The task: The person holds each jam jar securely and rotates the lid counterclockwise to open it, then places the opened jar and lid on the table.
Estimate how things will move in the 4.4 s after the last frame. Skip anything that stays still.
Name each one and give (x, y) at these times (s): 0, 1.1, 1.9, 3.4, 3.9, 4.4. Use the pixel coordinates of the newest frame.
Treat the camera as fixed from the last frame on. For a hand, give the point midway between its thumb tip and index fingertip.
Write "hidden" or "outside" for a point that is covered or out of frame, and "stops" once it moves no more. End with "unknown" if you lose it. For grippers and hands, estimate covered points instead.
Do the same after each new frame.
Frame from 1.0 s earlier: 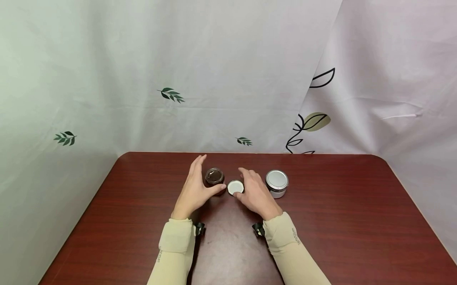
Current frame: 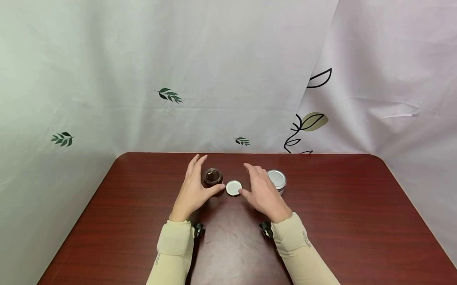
left hand: (211, 171) (217, 171) (230, 173) (259, 185) (266, 186) (269, 187)
right hand: (240, 178) (255, 175) (262, 173) (270, 174) stops

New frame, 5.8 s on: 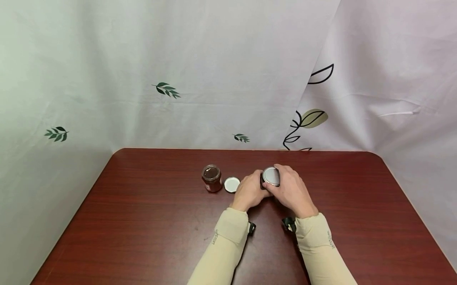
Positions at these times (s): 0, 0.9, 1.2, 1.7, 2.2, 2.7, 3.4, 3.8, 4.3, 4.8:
wide glass jar of dark jam: (268, 183) (269, 183) (268, 182) (268, 181) (265, 181) (263, 180) (261, 179) stops
left hand: (266, 183) (266, 183) (265, 181) (265, 180) (263, 180) (261, 179) (258, 178) stops
right hand: (269, 175) (270, 176) (270, 175) (269, 174) (266, 173) (264, 172) (260, 172) stops

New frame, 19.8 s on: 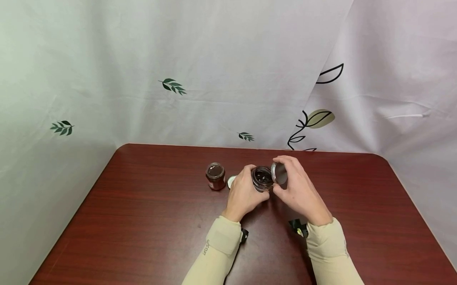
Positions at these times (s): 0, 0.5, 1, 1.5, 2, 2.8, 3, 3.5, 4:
right hand: (275, 173) (278, 171) (279, 172) (281, 173) (284, 176) (281, 180) stops

